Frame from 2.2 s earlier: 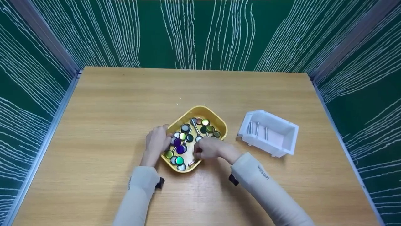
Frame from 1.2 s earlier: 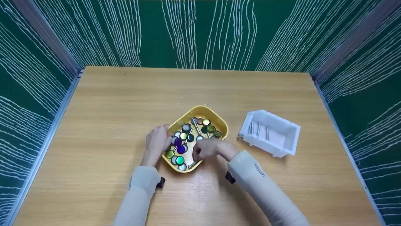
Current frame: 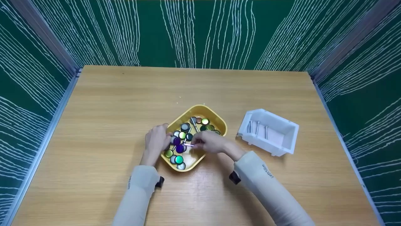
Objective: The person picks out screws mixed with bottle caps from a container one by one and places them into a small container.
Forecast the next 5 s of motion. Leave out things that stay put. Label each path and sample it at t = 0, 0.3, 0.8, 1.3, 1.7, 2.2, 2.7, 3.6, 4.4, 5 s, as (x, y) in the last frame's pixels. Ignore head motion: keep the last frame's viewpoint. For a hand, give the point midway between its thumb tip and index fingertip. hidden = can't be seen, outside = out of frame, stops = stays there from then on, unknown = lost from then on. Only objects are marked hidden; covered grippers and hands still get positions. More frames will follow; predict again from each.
silver screw: (189, 145) (191, 141) (201, 133) (214, 117) (233, 109) (254, 105) (267, 117) (263, 126) (257, 129) (257, 129)
right hand: (201, 146) (202, 143) (210, 135) (222, 122) (240, 113) (260, 108) (273, 118) (271, 128) (270, 122) (255, 112)

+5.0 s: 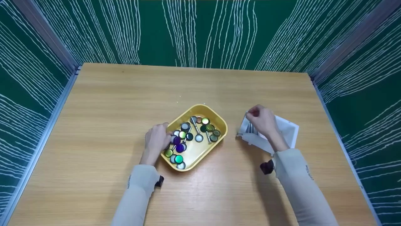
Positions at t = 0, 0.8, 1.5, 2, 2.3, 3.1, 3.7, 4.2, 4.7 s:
silver screw: (208, 137) (208, 137) (207, 134) (204, 135) (201, 132) (199, 130) (202, 122) (207, 118) (227, 106)
right hand: (256, 112) (222, 125) (217, 135) (218, 139) (216, 137) (214, 132) (214, 125) (217, 121) (237, 110)

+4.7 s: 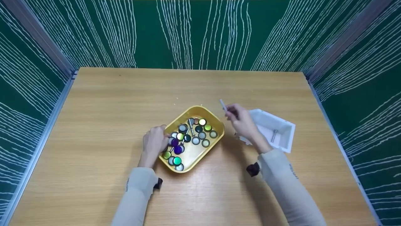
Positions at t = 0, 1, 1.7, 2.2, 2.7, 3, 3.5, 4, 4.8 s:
silver screw: (224, 106) (260, 116) (258, 129) stops
right hand: (233, 110) (269, 119) (269, 131) (269, 124) (260, 114) (244, 112) (220, 116) (202, 132) (204, 140)

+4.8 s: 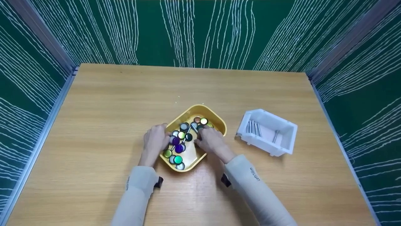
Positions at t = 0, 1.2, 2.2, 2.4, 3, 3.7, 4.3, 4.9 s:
silver screw: (194, 129) (194, 127) (216, 113) (227, 108) (257, 107) (267, 123) (261, 130) (262, 130)
right hand: (205, 139) (206, 131) (227, 118) (237, 113) (264, 114) (275, 129) (273, 133) (263, 115)

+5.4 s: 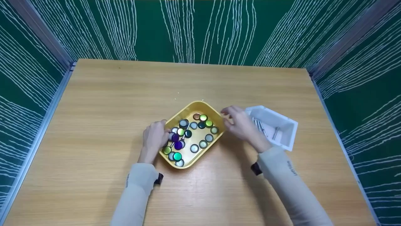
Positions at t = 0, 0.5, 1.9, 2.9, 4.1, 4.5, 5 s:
silver screw: (186, 130) (186, 130) (189, 142) (190, 145) (191, 132) (195, 124) (208, 112)
right hand: (231, 115) (207, 133) (204, 136) (205, 140) (205, 134) (206, 128) (216, 118)

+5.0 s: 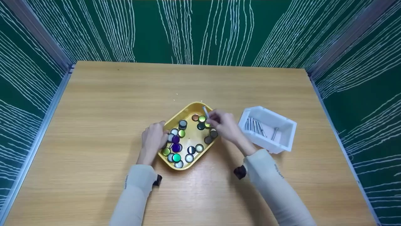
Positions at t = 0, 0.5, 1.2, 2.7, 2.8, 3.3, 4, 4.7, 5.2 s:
silver screw: (206, 113) (229, 101) (257, 105) (264, 129) stops
right hand: (214, 119) (236, 107) (263, 110) (275, 130) (275, 129) (275, 120) (230, 118) (192, 140) (185, 144)

